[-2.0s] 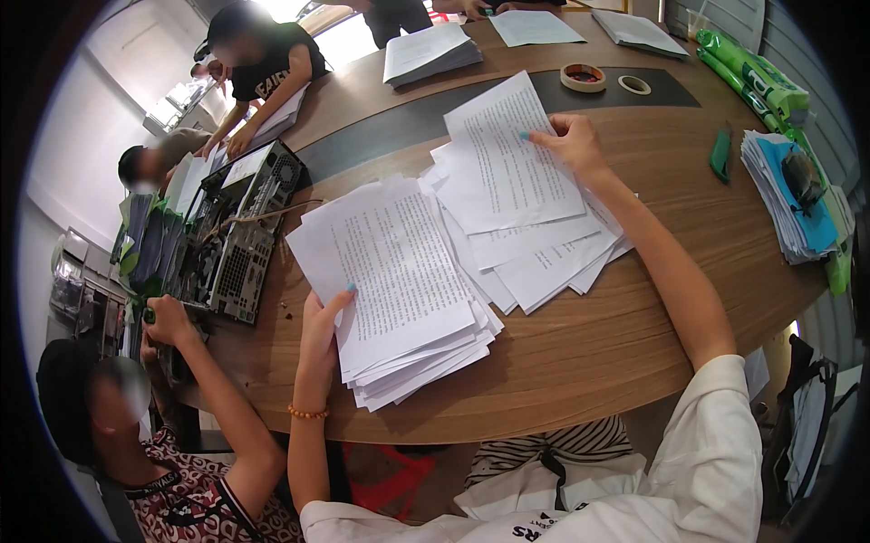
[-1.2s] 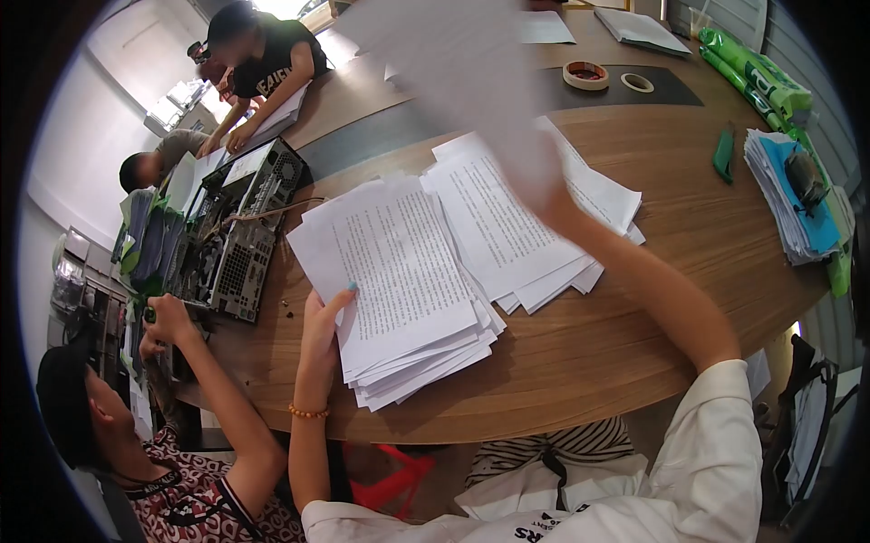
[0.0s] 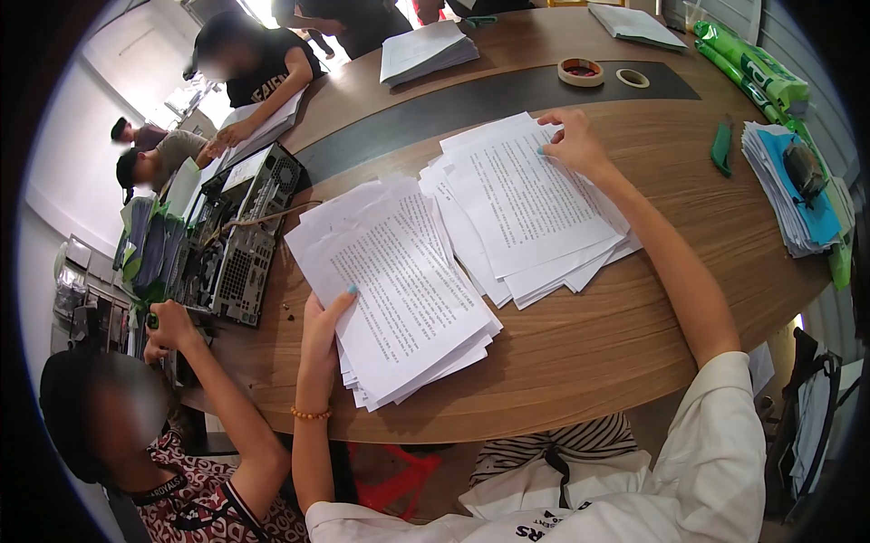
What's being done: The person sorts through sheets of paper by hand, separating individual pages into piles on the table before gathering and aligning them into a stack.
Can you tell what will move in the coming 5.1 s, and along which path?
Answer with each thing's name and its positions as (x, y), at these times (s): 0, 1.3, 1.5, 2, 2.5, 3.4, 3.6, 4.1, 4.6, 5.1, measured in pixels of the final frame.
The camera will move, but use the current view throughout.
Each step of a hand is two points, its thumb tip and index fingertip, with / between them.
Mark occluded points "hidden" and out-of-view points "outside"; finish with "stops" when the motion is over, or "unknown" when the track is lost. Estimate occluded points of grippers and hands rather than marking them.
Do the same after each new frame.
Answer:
printed paper sheet: (521, 194) (390, 278) (393, 277) (393, 277) (393, 277) hidden hidden hidden hidden hidden
printed paper sheet: hidden (536, 191) (536, 191) (530, 195) (413, 55) (396, 303) stops
printed paper sheet: hidden hidden hidden hidden (525, 212) (540, 199) (543, 208) (441, 206) (496, 254) (364, 206)
left hand: (352, 293)/(349, 278) (336, 284)/(342, 271) (351, 292)/(347, 275) stops
right hand: (531, 153)/(542, 114) (445, 261)/(389, 241) (455, 254)/(399, 232) (533, 164)/(525, 142) (476, 113)/(496, 36) (537, 185)/(530, 137) (532, 183)/(523, 156) (450, 156)/(489, 74) (471, 176)/(461, 152) (438, 178)/(439, 174)

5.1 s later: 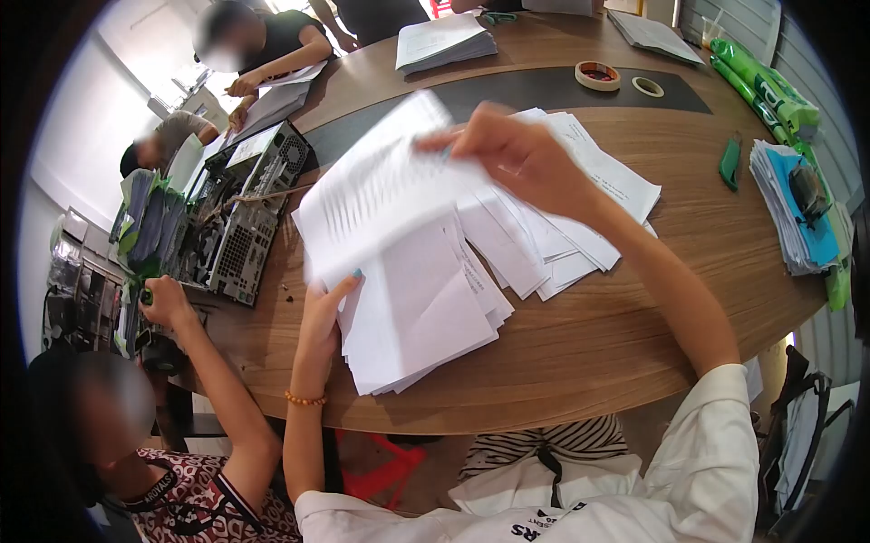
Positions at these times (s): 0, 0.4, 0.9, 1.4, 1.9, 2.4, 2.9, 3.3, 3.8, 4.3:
printed paper sheet: (381, 187) (395, 253) (395, 253) (395, 253) (395, 253) (395, 253) hidden hidden hidden hidden
printed paper sheet: hidden (568, 170) (571, 195) (568, 174) (512, 98) (495, 76) (396, 256) (396, 265) (397, 262) (444, 186)
left hand: (356, 276)/(349, 259) (338, 270)/(347, 257) (353, 275)/(351, 259) stops
right hand: (463, 163)/(465, 159) (472, 258)/(473, 259) (513, 184)/(510, 130) (589, 139)/(603, 142) (576, 94)/(562, 74) (557, 87)/(552, 68) (332, 230)/(323, 183) (345, 191)/(357, 181) (459, 243)/(485, 247) (500, 159)/(493, 157)

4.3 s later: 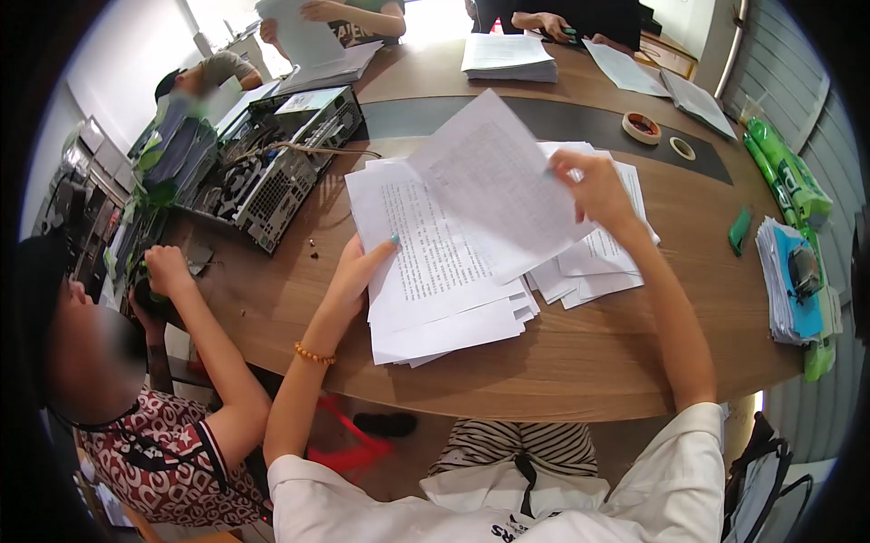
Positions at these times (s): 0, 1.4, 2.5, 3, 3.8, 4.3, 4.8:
printed paper sheet: (500, 187) (425, 242) (425, 242) (425, 242) (425, 242) hidden hidden
printed paper sheet: (605, 209) (605, 209) (630, 132) (628, 151) (455, 131) (424, 236) (431, 241)
right hand: (558, 177)/(553, 174) (499, 196)/(523, 183) (658, 152)/(662, 123) (603, 163)/(590, 157) (518, 157)/(522, 132) (488, 242)/(468, 225) (610, 205)/(630, 177)

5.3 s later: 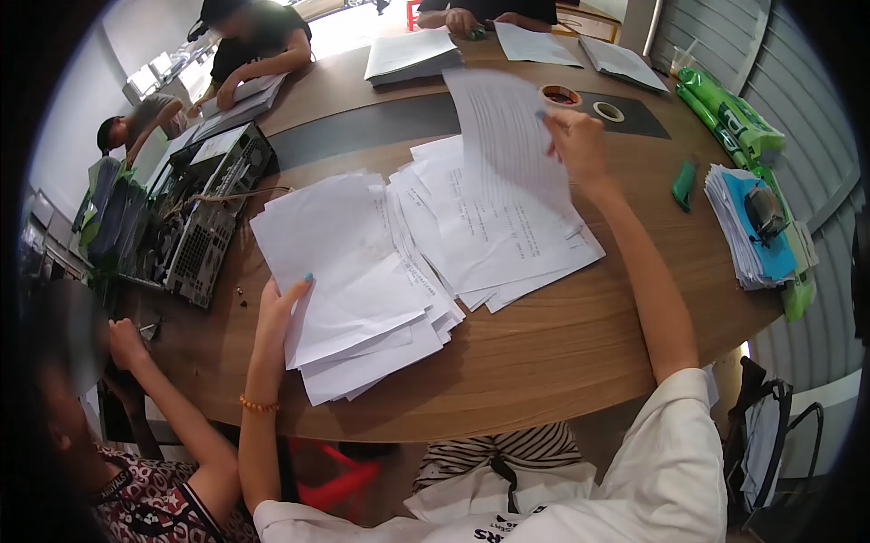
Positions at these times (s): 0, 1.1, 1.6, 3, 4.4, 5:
printed paper sheet: (510, 143) (348, 254) (348, 254) hidden hidden hidden
printed paper sheet: (510, 233) (518, 206) (428, 112) (350, 262) hidden hidden
printed paper sheet: hidden hidden hidden (514, 183) (345, 266) hidden
printed paper sheet: hidden hidden hidden hidden (514, 219) (323, 253)
left hand: (305, 279)/(302, 263) (302, 279)/(304, 265) (303, 279)/(306, 264) (308, 280)/(305, 264) (306, 280)/(305, 265) (271, 265)/(295, 254)
right hand: (543, 126)/(541, 125) (508, 192)/(528, 152) (466, 131)/(501, 83) (545, 141)/(548, 138) (518, 182)/(540, 152) (394, 264)/(367, 250)

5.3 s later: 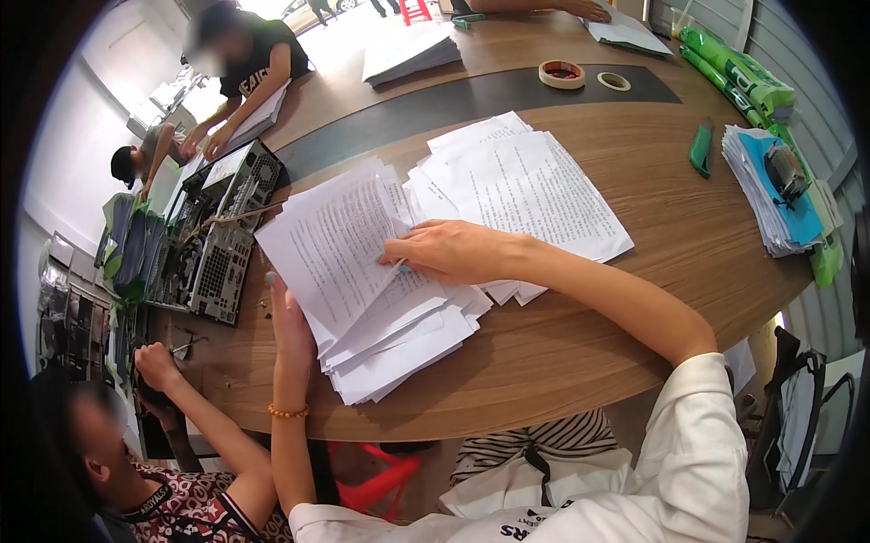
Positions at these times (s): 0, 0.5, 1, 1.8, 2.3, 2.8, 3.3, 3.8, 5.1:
printed paper sheet: (333, 255) (357, 255) (357, 255) (357, 255) hidden hidden hidden hidden hidden
printed paper sheet: (541, 200) (536, 206) (534, 205) (503, 135) (346, 257) (358, 259) (358, 259) hidden hidden
printed paper sheet: hidden hidden hidden hidden (505, 191) (522, 201) (512, 191) (349, 243) (380, 293)
printed paper sheet: hidden hidden hidden hidden hidden hidden hidden (509, 179) (338, 203)
left hand: (281, 276)/(310, 261) (323, 286)/(323, 274) (323, 289)/(322, 272) (323, 287)/(323, 273) (282, 275)/(311, 261) (319, 289)/(320, 272) (316, 286)/(322, 273) (307, 287)/(318, 271) (312, 281)/(318, 270)
right hand: (409, 266)/(396, 260) (536, 164)/(564, 138) (542, 145)/(552, 135) (532, 86)/(526, 71) (424, 271)/(397, 275) (533, 148)/(545, 125) (527, 125)/(535, 112) (420, 270)/(420, 263) (418, 228)/(405, 236)

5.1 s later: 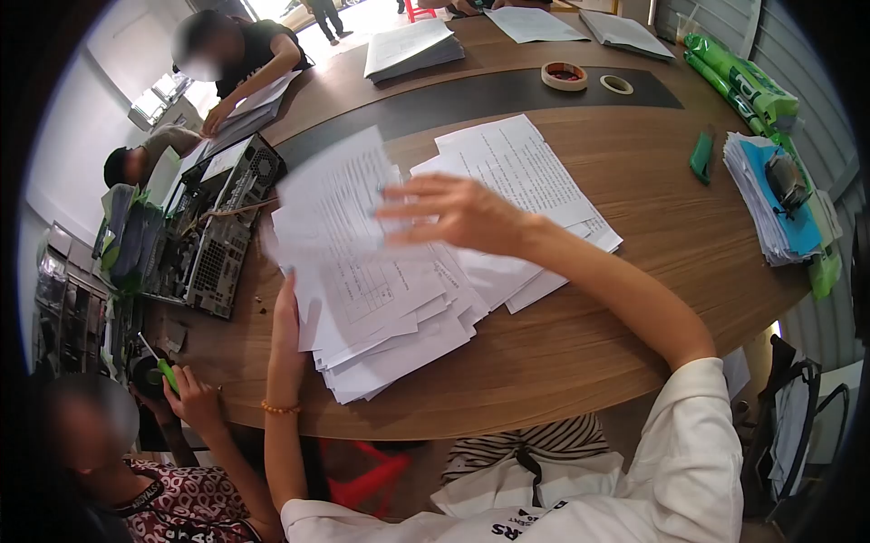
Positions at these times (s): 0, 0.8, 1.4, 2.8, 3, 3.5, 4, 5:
printed paper sheet: (333, 201) (362, 272) (362, 272) hidden hidden hidden hidden hidden
printed paper sheet: (517, 170) (511, 172) (362, 179) (379, 267) (379, 267) hidden hidden hidden
printed paper sheet: hidden hidden (522, 181) (495, 185) (498, 146) (356, 261) (367, 258) hidden
printed paper sheet: hidden hidden hidden hidden hidden (502, 176) (491, 183) (361, 262)
left hand: (307, 277)/(313, 267) (321, 286)/(318, 269) (320, 285)/(319, 268) (325, 288)/(320, 268) (325, 288)/(320, 268) (314, 283)/(315, 268) (321, 287)/(318, 267) (309, 279)/(315, 262)
right hand: (413, 228)/(400, 235) (515, 163)/(545, 124) (416, 207)/(407, 193) (525, 153)/(530, 153) (532, 121)/(532, 115) (422, 259)/(385, 269) (473, 168)/(506, 116) (423, 263)/(378, 269)

